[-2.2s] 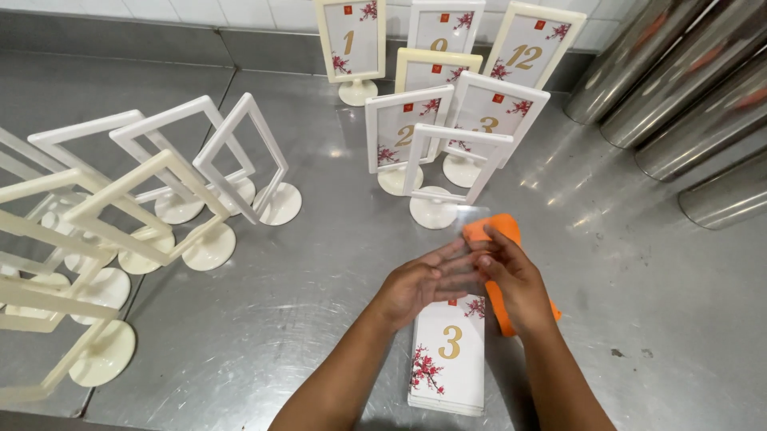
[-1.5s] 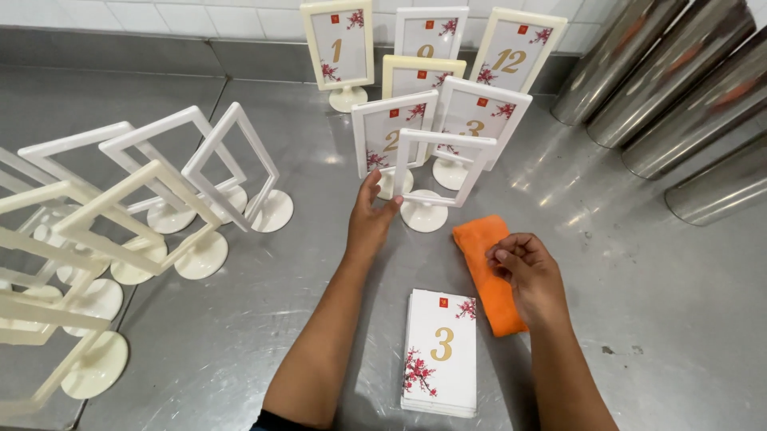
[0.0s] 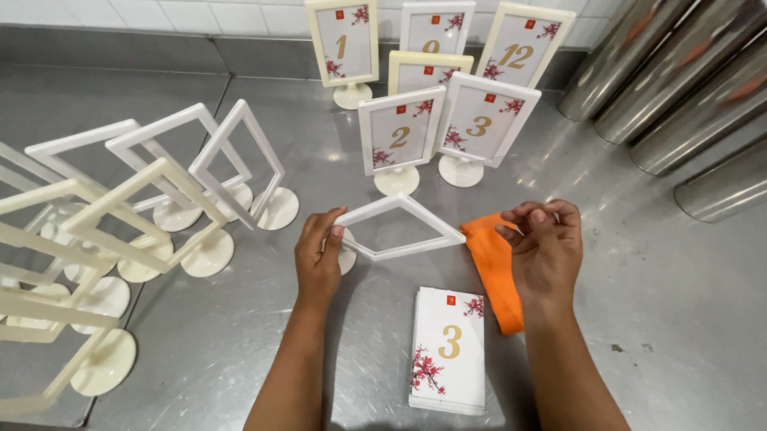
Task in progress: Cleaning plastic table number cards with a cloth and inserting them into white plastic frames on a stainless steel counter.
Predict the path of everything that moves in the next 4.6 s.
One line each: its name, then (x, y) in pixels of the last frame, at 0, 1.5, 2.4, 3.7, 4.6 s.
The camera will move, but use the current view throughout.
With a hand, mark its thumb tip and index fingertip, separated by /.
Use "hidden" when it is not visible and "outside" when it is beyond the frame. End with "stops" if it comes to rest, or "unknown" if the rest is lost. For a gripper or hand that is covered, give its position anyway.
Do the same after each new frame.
white plastic frame stand: (393, 230) (412, 229) (422, 231) (428, 233) (449, 174)
clear plastic sheet: (513, 208) (491, 228) (472, 226) (430, 226) hidden
left hand: (335, 224)/(345, 206) (358, 227)/(367, 217) (386, 242)/(380, 232) (389, 251)/(375, 235) (424, 229)/(399, 189)
right hand: (539, 210)/(548, 210) (502, 223)/(489, 224) (498, 220)/(505, 209) (452, 252)/(464, 238) (470, 248)/(482, 206)

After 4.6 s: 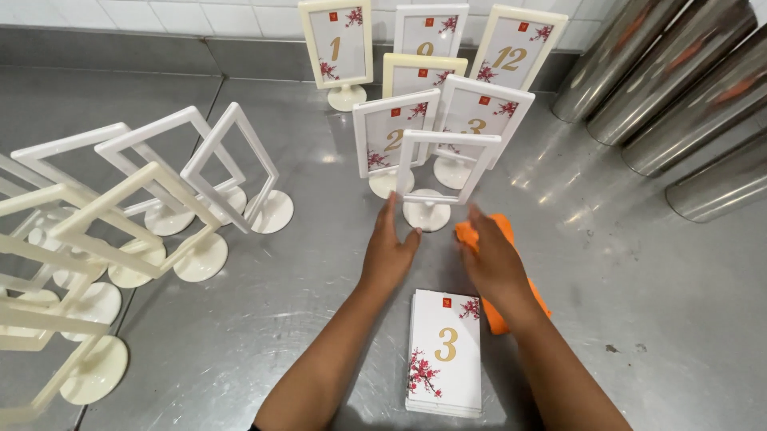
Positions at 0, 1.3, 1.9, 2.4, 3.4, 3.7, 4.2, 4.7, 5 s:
orange cloth: (499, 271) (499, 271) (493, 257) (422, 253) (423, 265) (452, 246) (435, 255) (407, 276) (432, 258)
number 3 table card: (446, 350) (441, 282) (420, 267) (421, 273) (444, 278) (430, 271) (422, 269) (413, 261) (417, 266)
left hand: (418, 232)/(393, 191) (406, 246)/(462, 256) (378, 240)/(434, 231) (384, 253)/(439, 242) (388, 260)/(442, 246) (377, 252)/(433, 248) (392, 256)/(430, 246) (383, 266)/(418, 249) (388, 266)/(428, 249)
right hand: (463, 251)/(475, 208) (464, 249)/(468, 229) (488, 274)/(491, 251) (414, 295)/(408, 267) (435, 285)/(416, 270) (470, 270)/(447, 247) (462, 286)/(437, 259) (438, 300)/(406, 282) (458, 288)/(434, 260)

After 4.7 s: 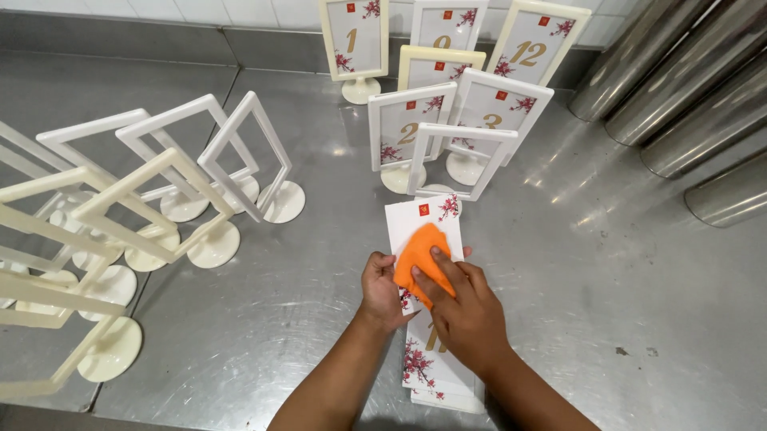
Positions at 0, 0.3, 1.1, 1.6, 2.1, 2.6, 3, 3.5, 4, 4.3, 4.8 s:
orange cloth: (423, 261) (451, 244) (443, 247) (429, 254) (414, 279) (413, 273) (445, 245) (430, 252) (435, 249) (460, 241) (463, 242)
number 3 table card: (425, 251) (429, 256) (427, 253) (420, 246) (409, 237) (411, 237) (426, 249) (443, 259) (446, 261) (440, 260) (436, 256)
left hand: (394, 256)/(430, 240) (399, 256)/(440, 241) (389, 235)/(437, 230) (375, 232)/(437, 226) (365, 228)/(423, 220) (369, 228)/(423, 221) (385, 232)/(439, 224) (386, 239)/(446, 243) (391, 243)/(446, 239) (402, 235)/(458, 241) (396, 237)/(454, 235)
right hand: (448, 292)/(417, 272) (468, 280)/(446, 252) (461, 281)/(438, 255) (452, 288)/(427, 266) (433, 305)/(410, 292) (439, 298)/(410, 287) (464, 278)/(438, 256) (455, 288)/(428, 263) (456, 286)/(434, 260) (475, 273)/(458, 241) (483, 273)/(462, 247)

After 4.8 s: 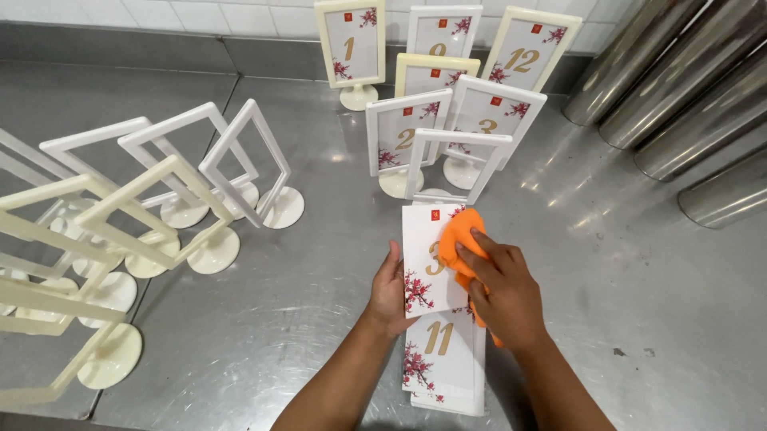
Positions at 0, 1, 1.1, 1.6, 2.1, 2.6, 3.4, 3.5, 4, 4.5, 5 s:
orange cloth: (463, 244) (448, 250) (419, 274) (424, 266) (415, 281) (516, 249) (528, 276) (528, 276) (528, 276) (507, 254) (414, 280)
number 3 table card: (436, 259) (424, 252) (431, 253) (438, 259) (418, 245) (425, 249) (404, 261) (404, 260) (410, 253) (414, 255) (427, 257)
left hand: (396, 240)/(454, 238) (386, 235)/(439, 225) (378, 238)/(438, 248) (391, 246)/(446, 244) (377, 237)/(422, 226) (383, 234)/(427, 223) (406, 242)/(439, 232) (394, 246)/(443, 232) (369, 238)/(423, 218) (376, 239)/(429, 220) (381, 246)/(452, 243)
right hand: (482, 275)/(462, 249) (469, 283)/(446, 262) (450, 303)/(416, 288) (449, 298)/(419, 282) (443, 306)/(412, 297) (494, 265)/(502, 242) (426, 313)/(434, 318) (424, 312)/(425, 310) (465, 265)/(470, 240) (503, 265)/(511, 239) (442, 295)/(415, 285)

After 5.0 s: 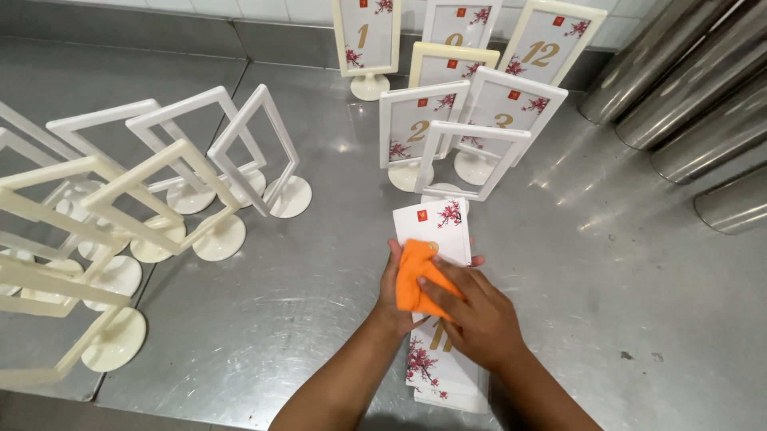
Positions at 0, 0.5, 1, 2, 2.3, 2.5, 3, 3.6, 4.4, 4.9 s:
orange cloth: (424, 278) (411, 285) (419, 279) (442, 262) (442, 258) (421, 272) (424, 273) (455, 255) (426, 294) (439, 270)
number 3 table card: (435, 254) (432, 255) (439, 254) (460, 271) (445, 264) (435, 256) (431, 247) (429, 249) (416, 240) (429, 249)
left hand: (388, 241)/(460, 241) (384, 237)/(458, 234) (385, 236)/(468, 244) (400, 255)/(463, 252) (399, 242)/(458, 240) (381, 233)/(434, 253) (385, 232)/(449, 231) (394, 232)/(444, 219) (377, 232)/(424, 225) (390, 236)/(441, 226)
right hand: (449, 293)/(423, 283) (441, 309)/(406, 294) (441, 303)/(412, 289) (460, 290)/(439, 269) (460, 296)/(439, 264) (442, 305)/(419, 281) (449, 305)/(422, 282) (469, 288)/(454, 259) (453, 316)/(420, 299) (463, 302)/(436, 274)

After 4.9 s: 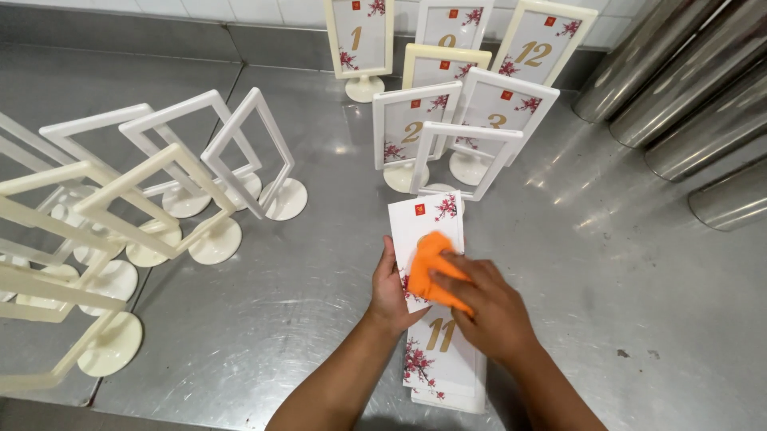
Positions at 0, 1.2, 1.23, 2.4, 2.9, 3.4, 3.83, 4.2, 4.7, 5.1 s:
orange cloth: (436, 269) (478, 243) (467, 246) (436, 264) (450, 259) (464, 249) (491, 236) (504, 244) (518, 272) (518, 272)
number 3 table card: (427, 249) (450, 271) (451, 271) (422, 246) (413, 240) (437, 256) (437, 257) (437, 253) (494, 271) (495, 273)
left hand: (387, 236)/(439, 226) (416, 248)/(468, 248) (416, 249)/(465, 250) (384, 232)/(434, 219) (374, 228)/(426, 215) (397, 237)/(460, 236) (425, 254)/(454, 250) (428, 262)/(448, 254) (459, 282)/(464, 270) (432, 247)/(431, 226)
right hand: (461, 302)/(433, 274) (488, 281)/(478, 244) (479, 285)/(466, 251) (455, 300)/(436, 271) (470, 294)/(449, 265) (485, 284)/(465, 255) (500, 270)/(491, 238) (487, 265)/(495, 242) (522, 263)/(530, 228) (531, 236)/(557, 210)

